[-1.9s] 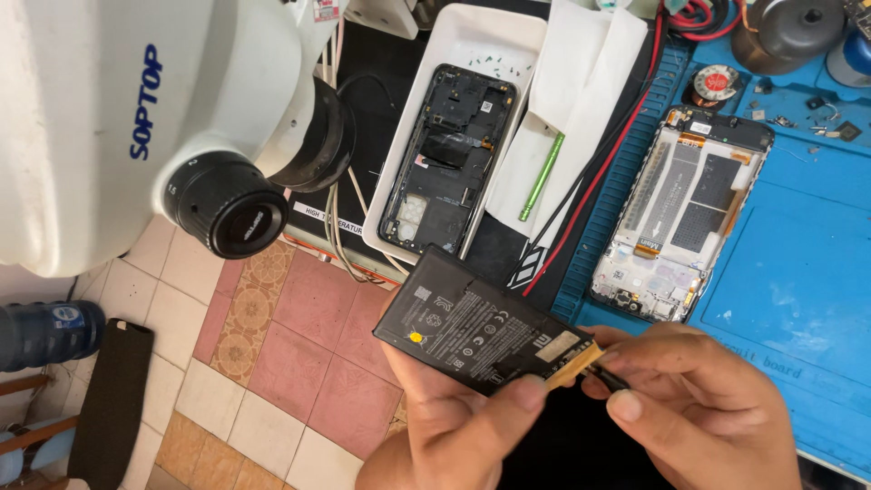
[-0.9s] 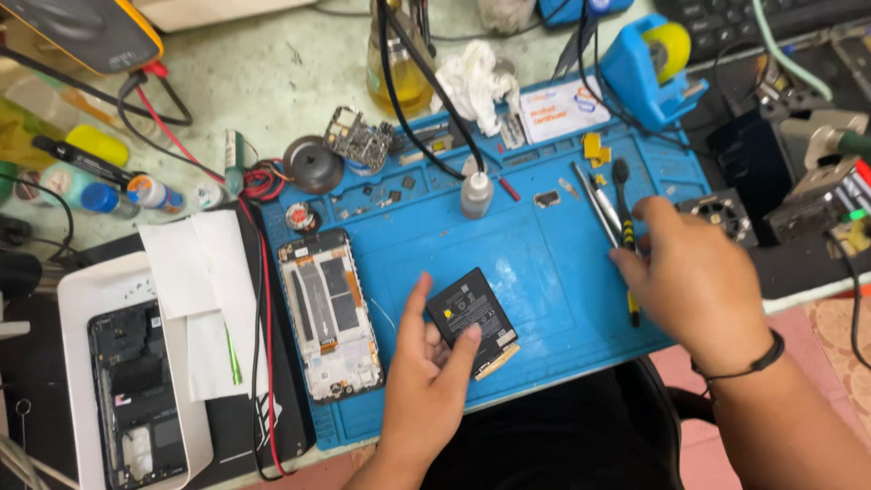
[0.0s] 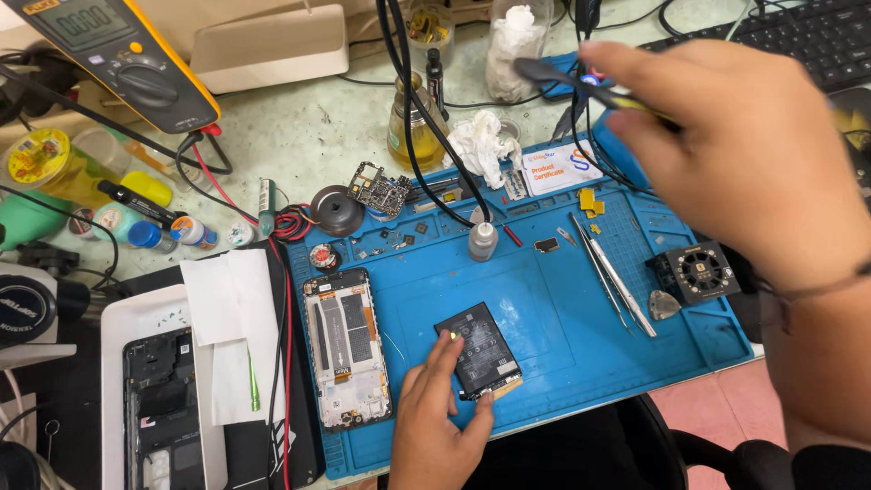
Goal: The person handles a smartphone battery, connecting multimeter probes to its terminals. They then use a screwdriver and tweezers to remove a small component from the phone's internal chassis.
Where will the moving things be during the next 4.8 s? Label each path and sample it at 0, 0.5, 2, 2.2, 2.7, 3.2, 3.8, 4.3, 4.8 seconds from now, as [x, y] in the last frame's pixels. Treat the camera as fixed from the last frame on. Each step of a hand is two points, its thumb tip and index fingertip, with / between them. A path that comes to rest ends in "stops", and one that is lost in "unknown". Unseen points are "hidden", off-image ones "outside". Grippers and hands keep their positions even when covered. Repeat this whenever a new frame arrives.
black and yellow toothbrush: [619, 101] [434, 72] [561, 396] [587, 382] [591, 385] [556, 392] [597, 379] [552, 395] [620, 343]
left hand: [482, 401]/[454, 340] [486, 401]/[440, 328] [488, 409]/[424, 318] [486, 410]/[423, 319] [486, 412]/[424, 317] stops
right hand: [620, 123]/[600, 64] [486, 95]/[448, 93] [585, 413]/[527, 392] [611, 405]/[544, 377] [618, 406]/[556, 378] [584, 411]/[525, 393] [619, 397]/[555, 368] [577, 409]/[518, 390] [641, 364]/[591, 334]

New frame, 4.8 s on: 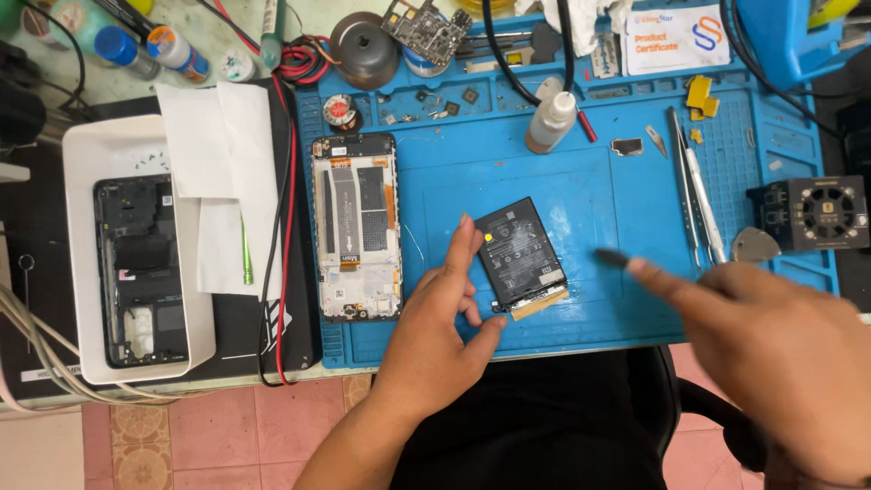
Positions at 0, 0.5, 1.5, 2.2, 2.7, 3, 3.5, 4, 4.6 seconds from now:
black smartphone battery: [521, 256] [517, 255] [527, 304] outside [156, 449] [187, 433] [171, 444] [207, 428] [233, 429]
black and yellow toothbrush: [687, 282] [644, 195] [608, 198] hidden hidden hidden hidden hidden hidden
black alligator clip lead: hidden hidden hidden hidden hidden [373, 379] [346, 333] [354, 348] [340, 347]
left hand: [501, 327]/[462, 218] [499, 324]/[495, 293] [526, 323]/[521, 293] outside [116, 468]/[133, 427] [147, 439]/[169, 388] [254, 422]/[149, 396] [275, 409]/[141, 379] [298, 399]/[151, 396]
right hand: [697, 309]/[645, 266] [620, 222]/[621, 192] [572, 299]/[559, 277] [261, 457]/[257, 404] [286, 430]/[275, 417] [379, 393]/[356, 376] [371, 345]/[355, 317] [364, 353]/[354, 334] [347, 349]/[341, 341]

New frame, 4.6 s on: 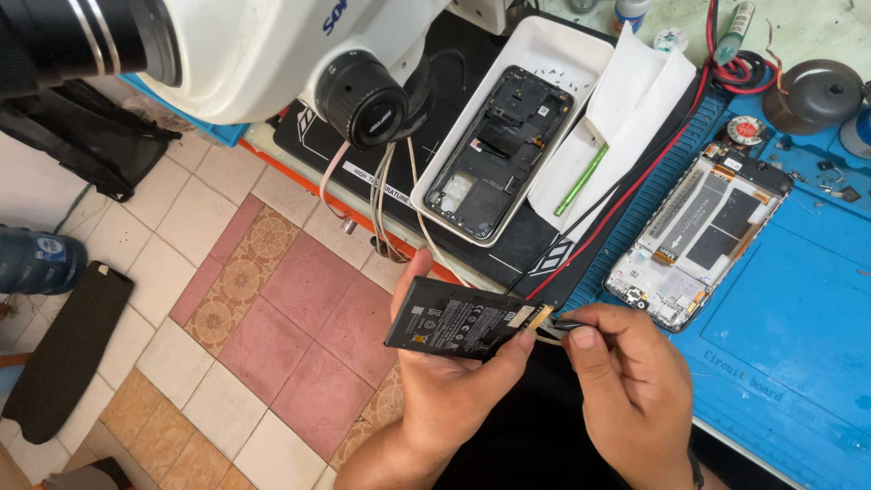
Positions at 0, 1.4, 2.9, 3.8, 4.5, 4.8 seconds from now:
black smartphone battery: [463, 321] [462, 314] [325, 301] [335, 299] [348, 303] [357, 304]
black alligator clip lead: [570, 324] [556, 326] [411, 305] [421, 305] [436, 306] [445, 306]
left hand: [522, 338]/[427, 251] [481, 319]/[456, 255] [332, 296]/[313, 252] [341, 292]/[331, 265] [356, 302]/[335, 256] [365, 302]/[346, 255]
right hand: [580, 331]/[572, 319] [559, 344]/[545, 312] [375, 246]/[390, 205] [377, 283]/[384, 272] [377, 280]/[388, 265] [388, 296]/[387, 280]

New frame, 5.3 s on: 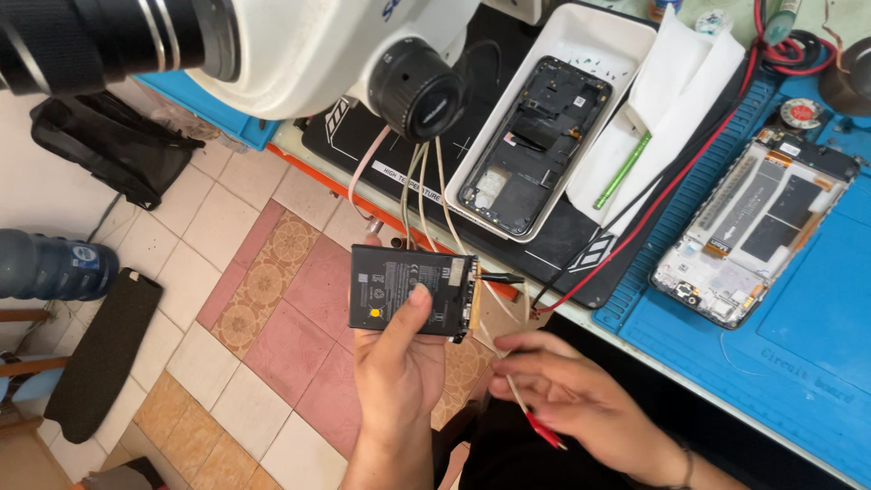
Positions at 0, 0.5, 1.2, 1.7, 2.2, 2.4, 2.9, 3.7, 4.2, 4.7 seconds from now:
black smartphone battery: [412, 291] [403, 301] [396, 310] [437, 327] [449, 344] [456, 345] [459, 344] [474, 348] [479, 334] [483, 325]
black alligator clip lead: [501, 278] [494, 289] [493, 301] [539, 304] [554, 327] [559, 324] [559, 317] [574, 328] [578, 330] [577, 335]
red alligator clip lead: [547, 433] [635, 390] [662, 440] [643, 411] [584, 399] [579, 380] [561, 367] [551, 366] [556, 370] [554, 373]
left hand: [418, 295]/[380, 236] [411, 302]/[379, 244] [406, 316]/[363, 251] [501, 361]/[373, 270] [511, 384]/[382, 281] [515, 383]/[388, 280] [486, 362]/[427, 282] [500, 367]/[452, 291] [508, 352]/[477, 280] [511, 344]/[488, 271]
right hand: [539, 406]/[504, 364] [597, 374]/[554, 370] [612, 417]/[569, 382] [622, 413]/[589, 361] [595, 409]/[572, 372] [584, 403]/[578, 372] [567, 389]/[566, 367] [556, 383]/[555, 367] [559, 388]/[562, 378] [563, 396]/[562, 361]

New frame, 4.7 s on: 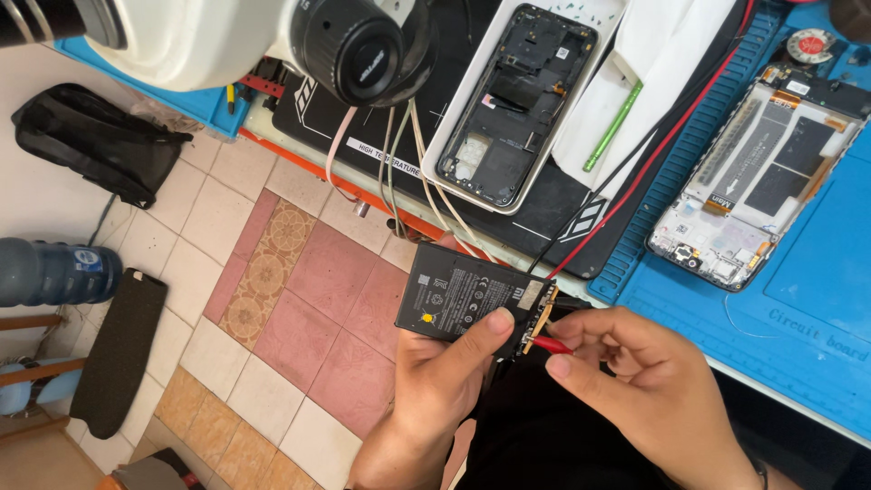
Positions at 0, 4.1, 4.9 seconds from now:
black smartphone battery: [471, 301] [530, 274] [574, 193]
black alligator clip lead: [569, 305] hidden [567, 284]
red alligator clip lead: [551, 346] hidden [522, 279]
left hand: [501, 319]/[474, 244] [533, 274]/[538, 254] [520, 307]/[520, 290]
right hand: [561, 368]/[559, 332] [559, 288]/[553, 269] [588, 246]/[583, 216]

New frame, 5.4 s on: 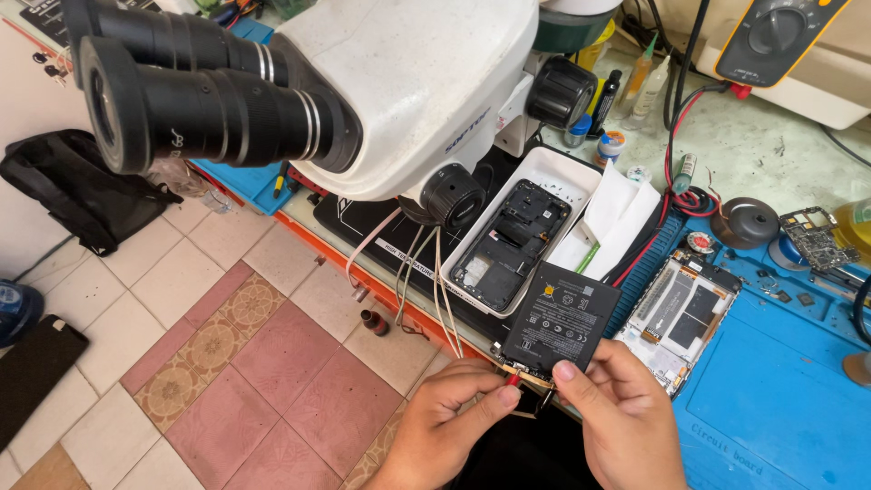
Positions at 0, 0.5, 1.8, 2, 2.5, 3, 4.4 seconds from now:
black smartphone battery: [558, 324] [558, 325] [541, 303] [523, 307] [518, 297] [507, 296] [473, 290]
black alligator clip lead: [547, 399] [545, 401] [531, 368] [522, 367] [514, 363] [506, 359] [486, 345]
red alligator clip lead: [513, 381] [513, 381] [499, 355] [492, 356] [487, 349] [476, 348] [454, 339]
left hand: [511, 396]/[516, 397] [510, 395]/[516, 395] [455, 338]/[455, 331] [448, 325]/[432, 314] [445, 332]/[439, 322] [450, 328]/[451, 311] unknown
right hand: [567, 370]/[563, 341] [566, 370]/[562, 341] [547, 338]/[545, 326] [535, 331]/[530, 326] [527, 323]/[527, 307] [515, 322]/[535, 296] outside

